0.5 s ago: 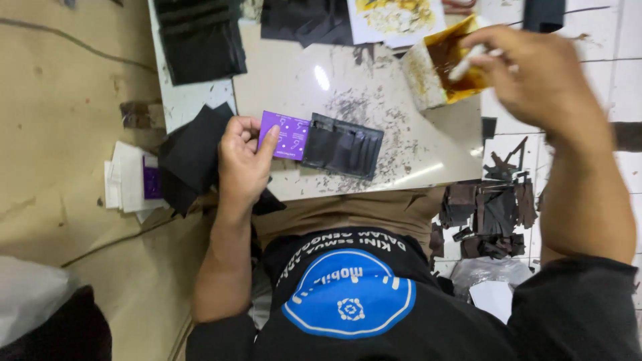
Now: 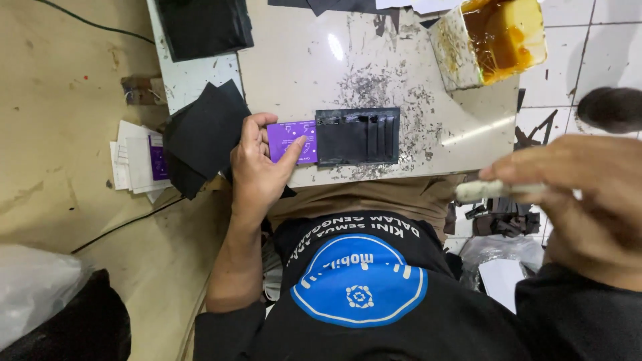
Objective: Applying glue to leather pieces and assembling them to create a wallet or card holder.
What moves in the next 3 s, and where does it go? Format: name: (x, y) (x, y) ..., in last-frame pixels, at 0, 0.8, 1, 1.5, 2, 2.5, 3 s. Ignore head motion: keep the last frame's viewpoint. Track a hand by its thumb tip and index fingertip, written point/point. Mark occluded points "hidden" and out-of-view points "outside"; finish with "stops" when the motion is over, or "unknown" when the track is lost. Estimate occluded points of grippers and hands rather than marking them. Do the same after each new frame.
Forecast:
white glue brush: (499, 190) (409, 115) (407, 123) (417, 161) (391, 142) (339, 139) (338, 174)
purple card: (292, 142) (293, 145) (294, 145) (293, 146) (308, 155) stops
left hand: (302, 140)/(277, 123) (304, 143)/(278, 127) (305, 143)/(279, 127) (304, 141)/(277, 129) (319, 150)/(292, 140) stops
right hand: (517, 189)/(496, 172) (415, 113)/(405, 103) (415, 123)/(405, 114) (429, 162)/(411, 151) (398, 142)/(387, 134) (343, 135)/(331, 131) (349, 174)/(338, 171)

